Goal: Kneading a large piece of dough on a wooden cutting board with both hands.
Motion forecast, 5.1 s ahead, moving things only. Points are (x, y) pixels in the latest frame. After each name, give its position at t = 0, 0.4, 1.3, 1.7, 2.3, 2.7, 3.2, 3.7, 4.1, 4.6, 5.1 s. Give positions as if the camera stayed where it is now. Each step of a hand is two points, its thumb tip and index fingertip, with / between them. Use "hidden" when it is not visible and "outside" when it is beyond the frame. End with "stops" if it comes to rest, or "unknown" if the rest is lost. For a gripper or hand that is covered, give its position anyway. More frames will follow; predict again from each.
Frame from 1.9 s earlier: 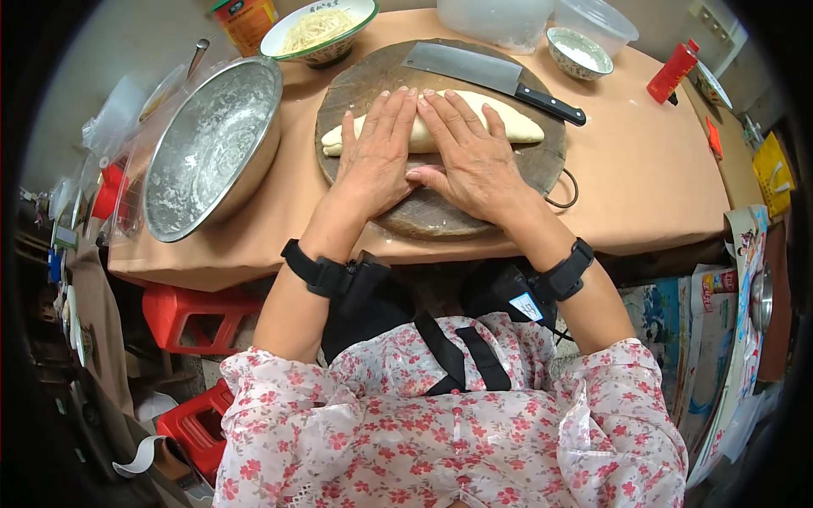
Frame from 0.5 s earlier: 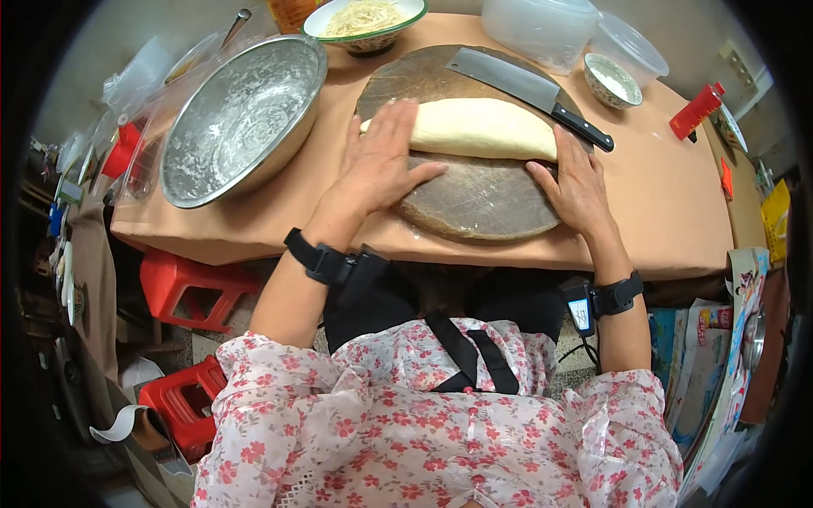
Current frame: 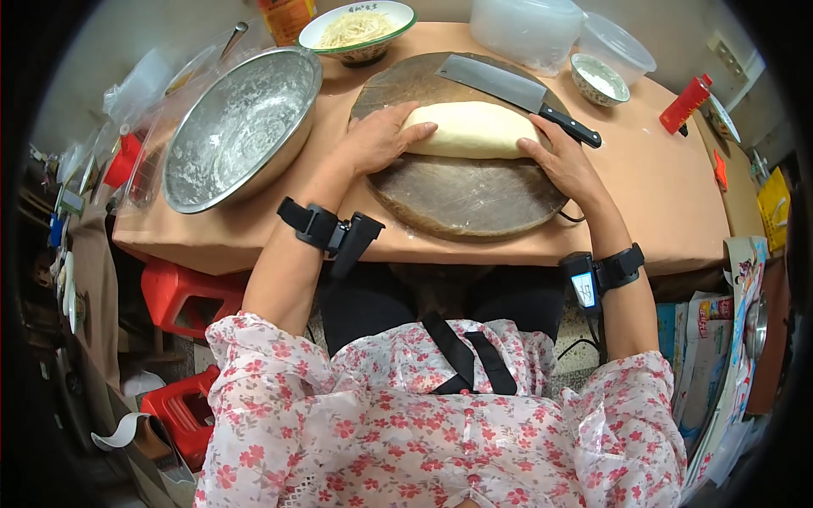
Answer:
large pale log of dough: (465, 130) (468, 141) (472, 150) (465, 136) (465, 140) (468, 159) (467, 164) (456, 161) stops
left hand: (432, 126)/(421, 114) (427, 154)/(418, 119) (411, 176)/(415, 133) (477, 162)/(467, 101) (477, 167)/(454, 119) (457, 192)/(460, 147) (454, 201)/(456, 146) (540, 212)/(542, 147) (515, 209)/(505, 141) (410, 193)/(383, 131) (455, 188)/(447, 129)
right hand: (519, 141)/(532, 118) (517, 167)/(534, 123) (538, 182)/(543, 135) (470, 145)/(478, 109) (491, 157)/(509, 114) (458, 182)/(484, 119) (477, 194)/(511, 139) (512, 195)/(543, 152) (515, 198)/(545, 154) (512, 202)/(545, 156) (448, 192)/(467, 134)

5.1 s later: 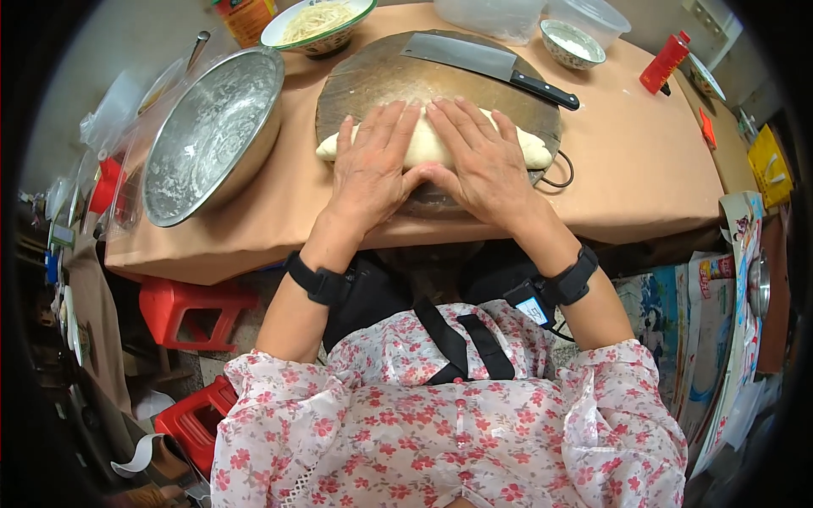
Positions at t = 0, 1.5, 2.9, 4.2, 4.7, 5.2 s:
large pale log of dough: (429, 141) (445, 117) (442, 128) (430, 128) (434, 127) (438, 128)
left hand: (430, 166)/(414, 107) (383, 139)/(391, 97) (423, 176)/(385, 104) (368, 162)/(326, 105) (436, 175)/(417, 103) (402, 139)/(387, 110)
right hand: (422, 171)/(435, 109) (510, 143)/(507, 103) (481, 165)/(508, 113) (495, 160)/(522, 111) (451, 166)/(474, 103) (496, 144)/(502, 121)

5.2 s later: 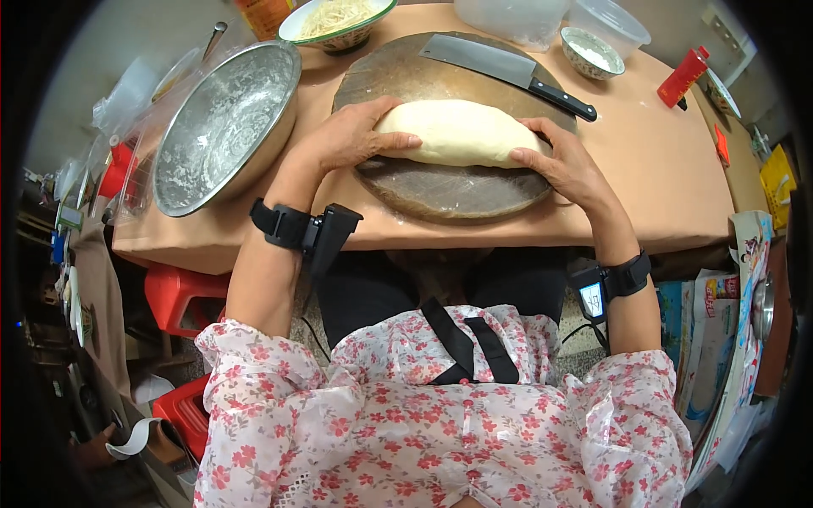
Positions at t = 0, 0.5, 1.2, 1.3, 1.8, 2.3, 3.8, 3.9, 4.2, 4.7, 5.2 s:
left hand: (418, 142)/(404, 111) (408, 173)/(410, 111) (438, 173)/(428, 94) (469, 172)/(455, 85) (463, 172)/(444, 102) (440, 178)/(396, 97) (435, 176)/(405, 102) (431, 178)/(397, 103) (385, 167)/(352, 107) (415, 155)/(400, 113) (407, 167)/(405, 121)
right hand: (512, 151)/(519, 128) (514, 179)/(527, 143) (511, 162)/(516, 105) (491, 148)/(500, 86) (465, 173)/(493, 112) (491, 166)/(520, 110) (438, 174)/(465, 108) (444, 174)/(473, 110) (517, 168)/(537, 126) (499, 180)/(512, 111) (500, 182)/(511, 120)

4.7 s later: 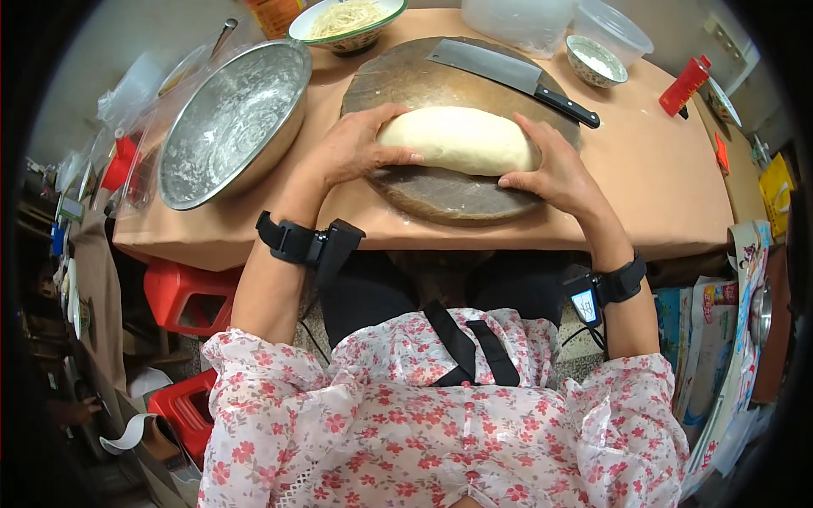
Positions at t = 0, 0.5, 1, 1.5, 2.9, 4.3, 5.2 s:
left hand: (421, 157)/(407, 115) (413, 168)/(411, 124) (397, 143)/(399, 106) (447, 161)/(435, 90) (467, 185)/(445, 106) (422, 133)/(406, 118) (409, 158)/(406, 113)
right hand: (502, 183)/(516, 115) (503, 185)/(515, 124) (521, 156)/(511, 103) (497, 159)/(500, 98) (452, 163)/(483, 99) (507, 159)/(519, 127) (514, 165)/(525, 122)

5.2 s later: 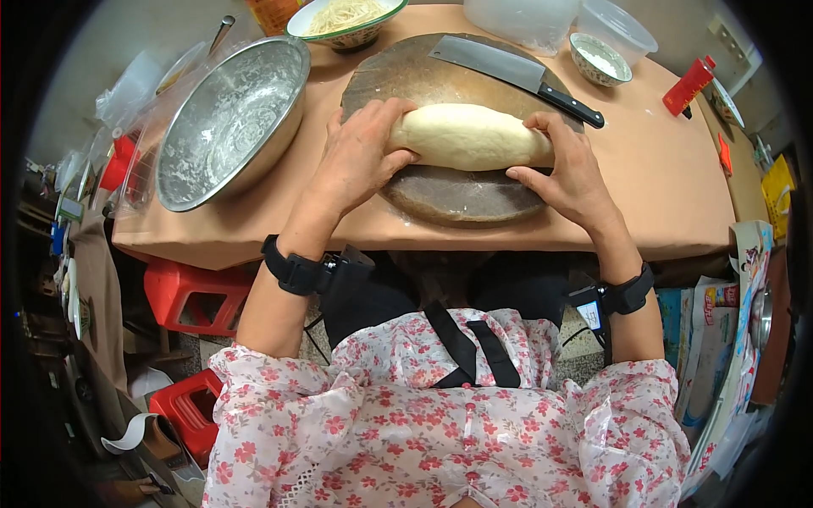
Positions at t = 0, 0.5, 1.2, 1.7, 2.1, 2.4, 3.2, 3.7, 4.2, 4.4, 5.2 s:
large pale log of dough: (462, 136) (456, 134) (457, 143) (446, 138) (441, 138) (447, 139) (465, 131) (467, 126) (470, 126) (467, 124) (464, 129)
left hand: (411, 158)/(408, 112) (463, 158)/(452, 99) (411, 174)/(379, 113) (488, 186)/(486, 116) (420, 167)/(390, 113) (414, 165)/(389, 117) (444, 165)/(419, 99) (442, 152)/(418, 94) (438, 149)/(416, 95) (440, 148)/(418, 95) (451, 152)/(424, 100)
right hand: (518, 166)/(530, 123) (434, 161)/(463, 98) (523, 176)/(549, 134) (468, 154)/(495, 89) (425, 162)/(446, 104) (481, 171)/(508, 118) (533, 163)/(549, 130) (529, 155)/(545, 127) (525, 153)/(542, 127) (529, 155)/(546, 129) (543, 161)/(554, 133)

